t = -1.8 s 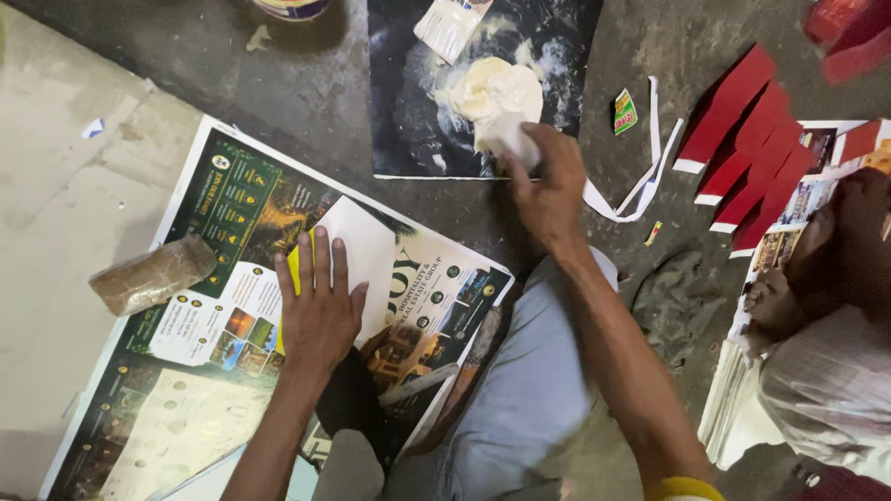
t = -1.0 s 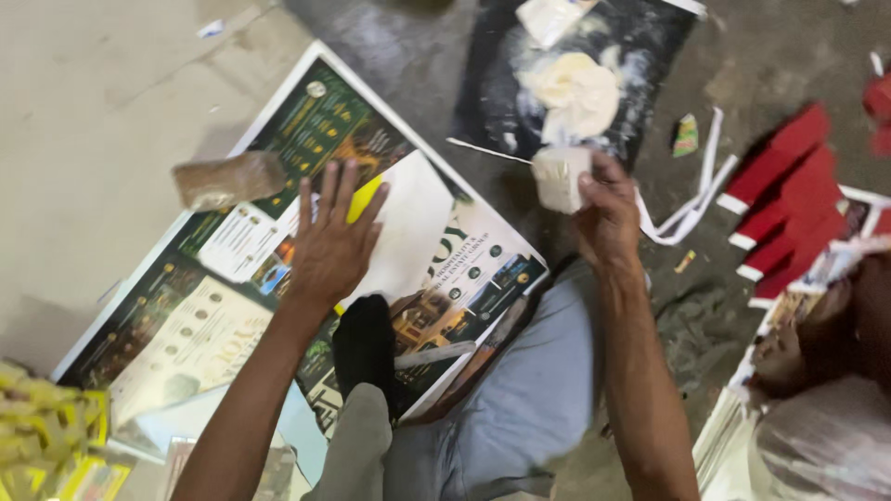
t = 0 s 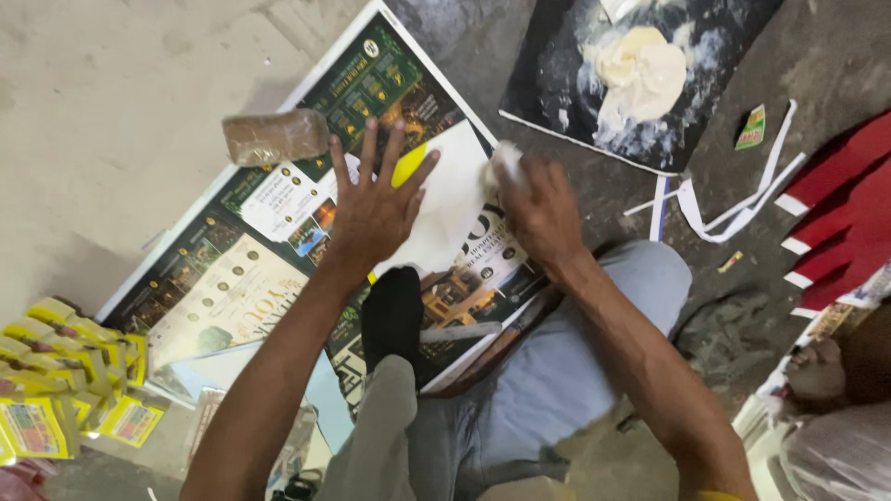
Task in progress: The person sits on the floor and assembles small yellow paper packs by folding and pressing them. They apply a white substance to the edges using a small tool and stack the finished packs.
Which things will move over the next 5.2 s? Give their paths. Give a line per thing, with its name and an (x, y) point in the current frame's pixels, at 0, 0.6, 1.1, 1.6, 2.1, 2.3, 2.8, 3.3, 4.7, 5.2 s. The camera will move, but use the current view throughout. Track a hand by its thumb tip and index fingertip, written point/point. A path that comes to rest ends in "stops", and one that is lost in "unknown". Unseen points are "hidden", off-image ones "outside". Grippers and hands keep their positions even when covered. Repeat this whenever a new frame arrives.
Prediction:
white sponge glue applicator: (507, 163) (476, 188) (460, 239) (465, 240) (459, 257) (457, 235) (469, 249) (467, 151) (465, 213) (457, 259)
right hand: (495, 210)/(488, 179) (485, 200)/(486, 161) (474, 248)/(478, 215) (471, 256)/(475, 222) (463, 278)/(464, 246) (461, 261)/(464, 229) (467, 251)/(463, 219) (479, 197)/(474, 175) (481, 224)/(478, 197) (460, 278)/(457, 249)

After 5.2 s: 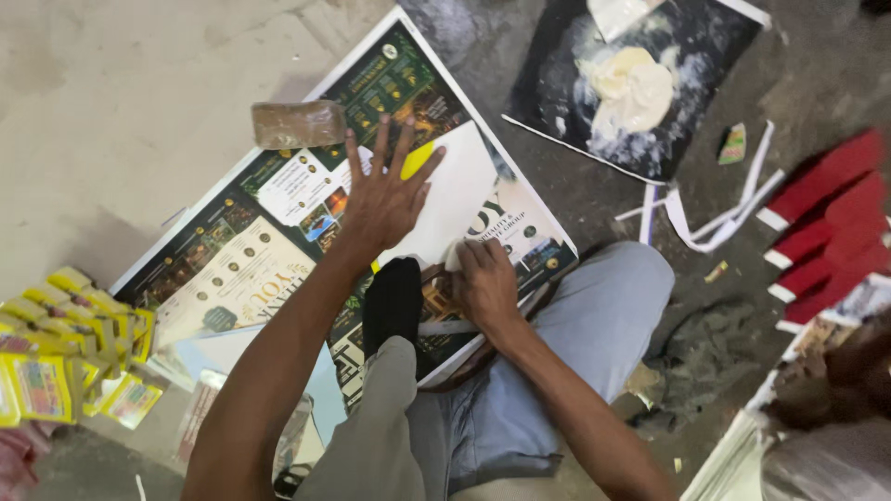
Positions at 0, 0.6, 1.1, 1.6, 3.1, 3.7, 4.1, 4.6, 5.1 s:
white sponge glue applicator: (457, 257) (467, 214) (457, 260) (484, 199) (444, 244) (454, 188) (466, 125) (607, 143) (610, 170)
left hand: (431, 186)/(443, 147) (429, 187)/(441, 149) (430, 188)/(444, 150) (423, 187)/(438, 148) (426, 188)/(439, 148) (425, 189)/(438, 151) (418, 188)/(432, 150) stops
right hand: (458, 277)/(457, 248) (478, 236)/(475, 204) (456, 274)/(460, 242) (485, 204)/(481, 184) (454, 277)/(457, 245) (457, 230)/(457, 205) (470, 156)/(470, 129) (593, 148)/(624, 124) (622, 157)/(609, 143)

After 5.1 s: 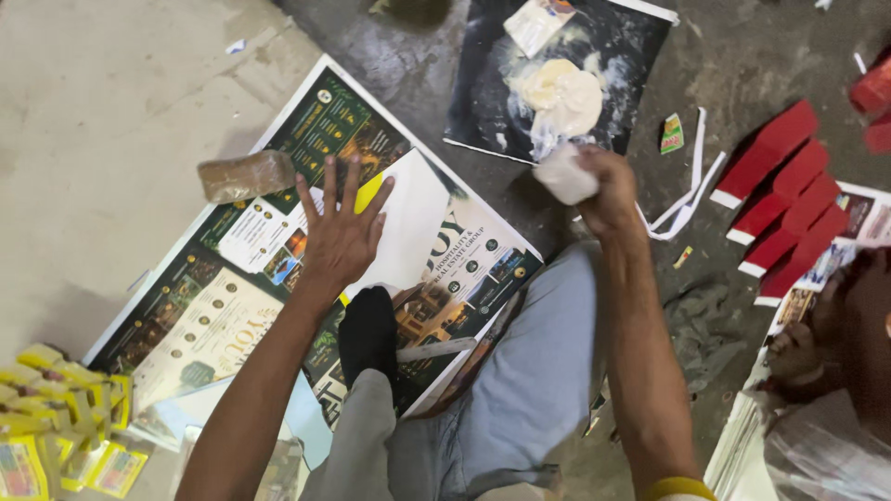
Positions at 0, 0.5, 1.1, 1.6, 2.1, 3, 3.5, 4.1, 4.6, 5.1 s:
white sponge glue applicator: (565, 174) (513, 168) (503, 193) (432, 149) (432, 130) (413, 232) (414, 233) (417, 194) (407, 230) (420, 198)
left hand: (383, 214)/(388, 176) (370, 254)/(362, 204) (366, 265)/(370, 214) (369, 262)/(374, 215) (367, 255)/(367, 224) (370, 255)/(374, 214) (371, 256)/(374, 216) (368, 246)/(362, 247) (359, 242)/(367, 224) (365, 243)/(366, 228)
right hand: (574, 160)/(561, 148) (519, 171)/(528, 146) (509, 192)/(508, 168) (430, 181)/(429, 143) (433, 170)/(433, 137) (411, 257)/(408, 222) (407, 256)/(400, 224) (423, 221)/(416, 189) (412, 251)/(402, 218) (418, 224)/(415, 186)

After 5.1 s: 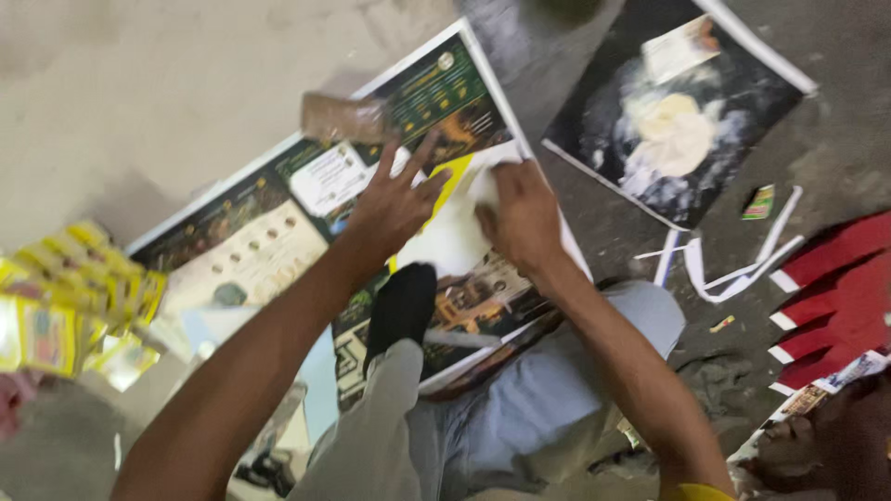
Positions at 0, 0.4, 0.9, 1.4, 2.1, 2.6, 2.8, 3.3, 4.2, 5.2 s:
white sponge glue applicator: (486, 186) (455, 224) (472, 256) (540, 169) (630, 47) (635, 69) stops
left hand: (418, 214)/(421, 199) (419, 217)/(436, 190) (421, 211)/(421, 204) (421, 214)/(410, 221) (416, 215)/(408, 222) (401, 201)/(408, 191) (397, 201)/(418, 175) (410, 203)/(406, 202) (413, 207)/(410, 207) (414, 209)/(405, 217)
right hand: (476, 211)/(486, 173) (455, 240)/(464, 213) (470, 276)/(474, 248) (537, 199)/(540, 184) (632, 68)/(642, 2) (619, 225)/(636, 169) (610, 220)/(622, 164) (497, 284)/(470, 258) (552, 222)/(522, 178) (514, 182)/(490, 143)

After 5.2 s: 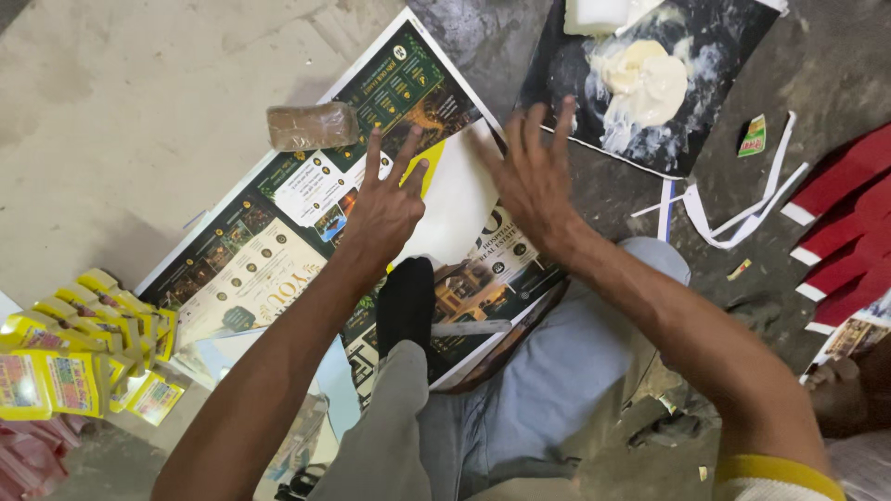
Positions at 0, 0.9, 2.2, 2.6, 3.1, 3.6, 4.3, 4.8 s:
dark grey rag: (745, 327) (745, 327) (745, 327) (745, 327) (745, 327) (745, 327) (752, 382) (701, 372)
left hand: (405, 208)/(398, 217) (402, 207)/(403, 204) (397, 199)/(410, 176) (396, 204)/(394, 205) (398, 209)/(394, 214) (371, 203)/(396, 165) (332, 211)/(300, 161) (333, 344)/(269, 308)
right hand: (501, 164)/(469, 129) (549, 138)/(508, 105) (459, 313)/(452, 260) (494, 236)/(469, 198) (470, 213)/(425, 184) (517, 208)/(514, 169) (655, 345)/(668, 344) (692, 341)/(710, 345)

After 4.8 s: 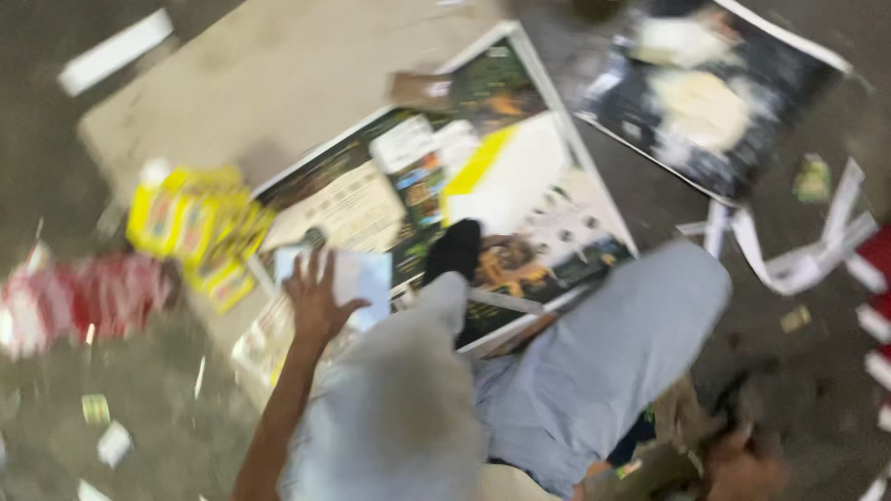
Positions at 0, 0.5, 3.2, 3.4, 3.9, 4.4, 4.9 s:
bunch of yellow-and-white paper pack blanks: (505, 173) (505, 173) (519, 171) (490, 201) (462, 179) (486, 167) (484, 173)
glossy printed backing sheet: (285, 341) (324, 313) hidden (530, 177) (451, 221) (443, 196) (443, 183)
left hand: (371, 304)/(331, 252) (342, 238)/(334, 237) unknown
right hand: (738, 412)/(760, 424) (784, 303)/(837, 294) (503, 91)/(505, 83) (567, 144)/(564, 136) (459, 198)/(477, 154) (451, 217)/(465, 170) (454, 222)/(462, 185)

